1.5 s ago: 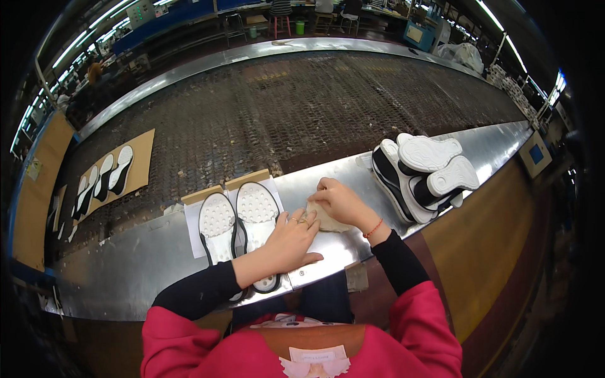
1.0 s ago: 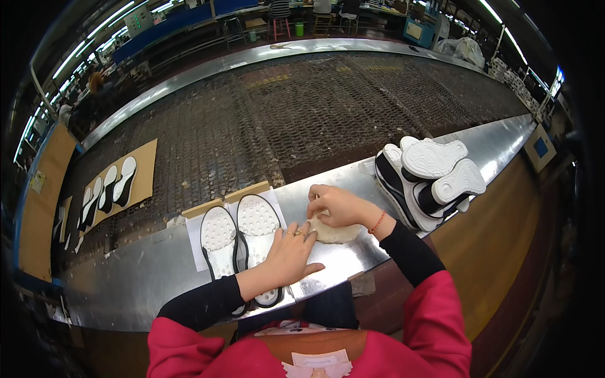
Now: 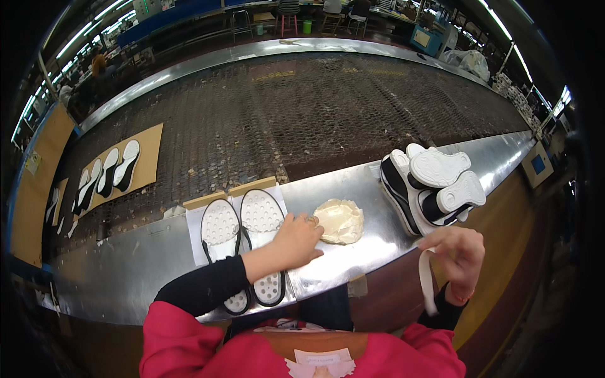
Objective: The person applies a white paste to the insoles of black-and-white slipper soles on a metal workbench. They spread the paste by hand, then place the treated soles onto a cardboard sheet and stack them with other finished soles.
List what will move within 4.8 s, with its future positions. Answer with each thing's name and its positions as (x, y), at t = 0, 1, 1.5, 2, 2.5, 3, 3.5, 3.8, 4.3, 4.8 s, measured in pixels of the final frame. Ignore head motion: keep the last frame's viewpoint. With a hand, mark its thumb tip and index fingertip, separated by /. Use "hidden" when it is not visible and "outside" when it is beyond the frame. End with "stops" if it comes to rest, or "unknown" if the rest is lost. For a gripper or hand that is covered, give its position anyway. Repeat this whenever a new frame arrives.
translucent cream adhesive strip: (426, 281) (266, 223) (261, 226) (254, 225) (252, 226) (242, 225) stops
left hand: (325, 258)/(322, 233) (263, 241)/(252, 221) (261, 247)/(248, 219) (284, 301)/(277, 250) (275, 315)/(275, 253) (274, 313)/(272, 274) (290, 289)/(287, 254) (317, 238)/(335, 215) (315, 229)/(338, 205) (316, 230)/(332, 215)
right hand: (418, 253)/(424, 245) (261, 200)/(266, 194) (257, 208)/(261, 201) (256, 210)/(260, 206) (254, 195)/(264, 170) (260, 247)/(247, 232) (346, 223)/(345, 217) (351, 223)/(349, 215) (344, 225)/(343, 222) (350, 221)/(349, 214)

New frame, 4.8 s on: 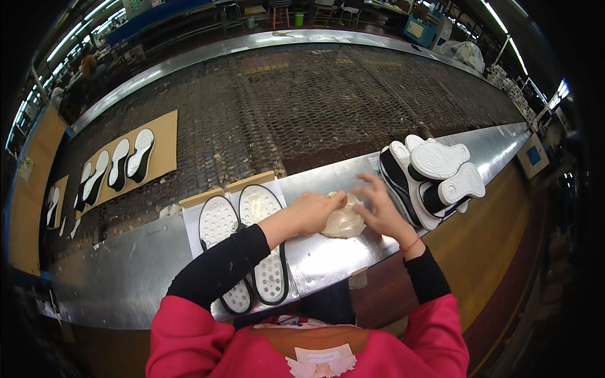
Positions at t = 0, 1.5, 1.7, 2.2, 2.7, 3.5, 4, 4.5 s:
translucent cream adhesive strip: (348, 200) (305, 237) (250, 245) (209, 235) (208, 238) (202, 239) (194, 241) (194, 241)
left hand: (325, 216)/(340, 202) (301, 239)/(304, 233) (254, 263)/(255, 259) (210, 254)/(202, 236) (212, 260)/(198, 241) (226, 295)/(220, 265) (197, 242)/(203, 224) (201, 263)/(212, 245)
right hand: (358, 208)/(357, 200) (304, 257)/(305, 241) (260, 228)/(263, 212) (202, 208)/(206, 194) (204, 213)/(207, 205) (207, 218)/(213, 208) (216, 286)/(205, 259) (233, 327)/(203, 294)

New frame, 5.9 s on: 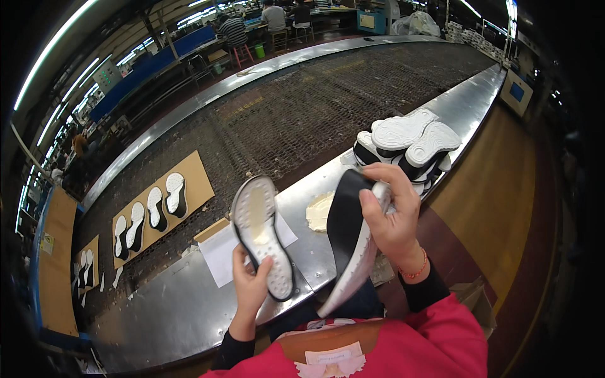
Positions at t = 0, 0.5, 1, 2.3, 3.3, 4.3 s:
black-and-white slipper sole: (262, 236) (316, 230) (337, 180) (374, 127) (362, 129) hidden
black-and-white slipper sole: (354, 236) (345, 243) (330, 209) (387, 116) stops
black-and-white slipper sole: (156, 208) (156, 208) (156, 208) (156, 208) (163, 193) (180, 250)
black-and-white slipper sole: (176, 195) (176, 195) (176, 195) (176, 195) (187, 188) (216, 234)
left hand: (270, 259)/(253, 244) (338, 283)/(309, 234) (298, 222)/(293, 151) (383, 113)/(380, 112) (176, 195)/(174, 195) (205, 258)/(203, 271)
right hand: (359, 199)/(369, 175) (333, 187)/(343, 178) (348, 232)/(345, 169) (390, 185)/(392, 159) (375, 220)/(375, 201) (310, 295)/(296, 260)

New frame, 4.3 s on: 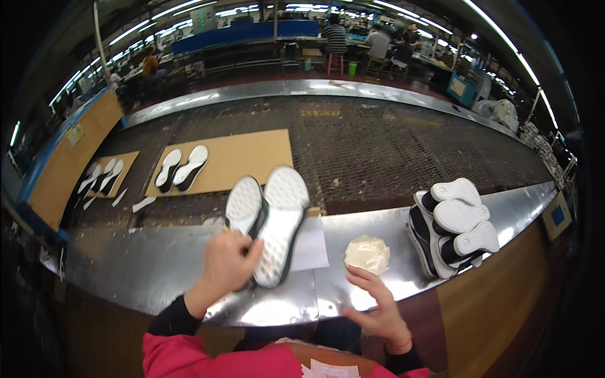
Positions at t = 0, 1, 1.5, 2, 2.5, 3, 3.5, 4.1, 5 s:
black-and-white slipper sole: (240, 223) (251, 270) (240, 265) stops
black-and-white slipper sole: (280, 225) (299, 267) (286, 264) stops
translucent white adhesive strip: (144, 203) (144, 203) (147, 205) (150, 203) (146, 204) (225, 226) (300, 251) (296, 256) (292, 264)
left hand: (260, 241)/(248, 251) (263, 298)/(248, 268) (139, 212)/(136, 219) (140, 212)/(139, 212) (132, 206)/(133, 210) (219, 228)/(210, 209) (295, 278)/(298, 269) (290, 285)/(284, 260) (286, 338)/(299, 308)
right hand: (341, 315)/(347, 281) (309, 320)/(317, 286) (361, 303)/(369, 285) (353, 296)/(356, 280) (350, 294)/(354, 280) (245, 250)/(249, 230) (305, 249)/(307, 245) (297, 272)/(302, 239) (290, 262)/(295, 257)

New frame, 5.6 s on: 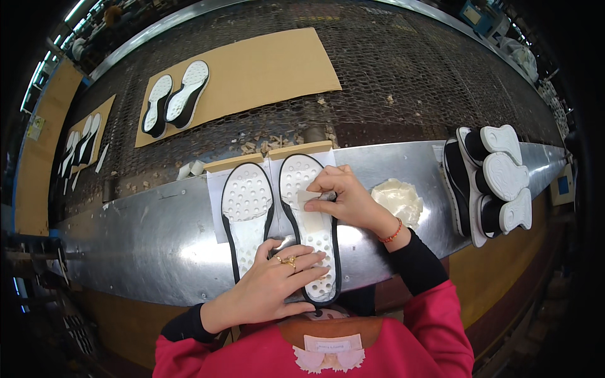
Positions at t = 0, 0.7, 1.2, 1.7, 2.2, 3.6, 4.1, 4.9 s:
translucent white adhesive strip: (312, 215) (315, 199) (316, 198) (309, 192) stops
translucent white adhesive strip: (101, 158) (101, 158) (101, 158) (101, 158) (101, 158) (101, 158) (101, 158) (114, 115)
left hand: (312, 310)/(324, 274) (317, 310)/(326, 237) (320, 309)/(330, 239) (317, 308)/(330, 239) (317, 305)/(326, 257) (293, 282)/(294, 230) (138, 143)/(126, 145) (121, 125)/(125, 116)
right hand: (307, 210)/(308, 200) (299, 185)/(301, 178) (298, 180)/(307, 172) (302, 153)/(315, 116) (311, 208)/(293, 185) (350, 220)/(323, 210) (407, 265)/(411, 248) (394, 262)/(399, 241)

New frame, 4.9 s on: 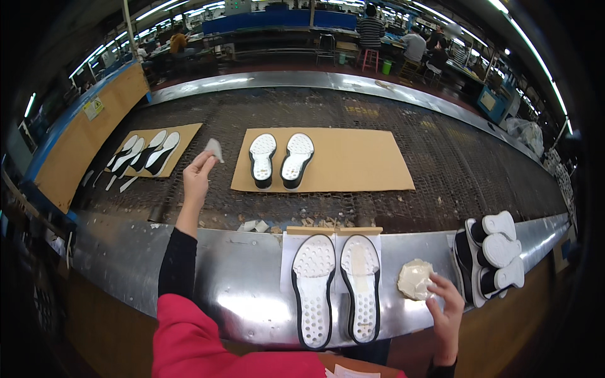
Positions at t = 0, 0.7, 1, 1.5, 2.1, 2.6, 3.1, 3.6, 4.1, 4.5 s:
translucent white adhesive strip: (214, 150) (356, 273) (351, 281) (334, 275) (308, 265) (306, 269) stops
left hand: (211, 161)/(213, 155) (322, 291)/(320, 282) (334, 307)/(330, 303) (296, 325)/(300, 306) (293, 349)/(300, 323) (291, 347)/(299, 320) (288, 344)/(296, 318) (288, 341)/(294, 315) (288, 334)/(293, 309) (296, 341)/(304, 303)
right hand: (424, 303)/(428, 289) (346, 268)/(341, 262) (343, 276)/(339, 267) (330, 270)/(326, 261) (304, 270)/(309, 271) (305, 271)/(311, 273) (301, 276)/(310, 279) (300, 271)/(308, 275) (302, 272)/(312, 276) (301, 273)/(313, 277)

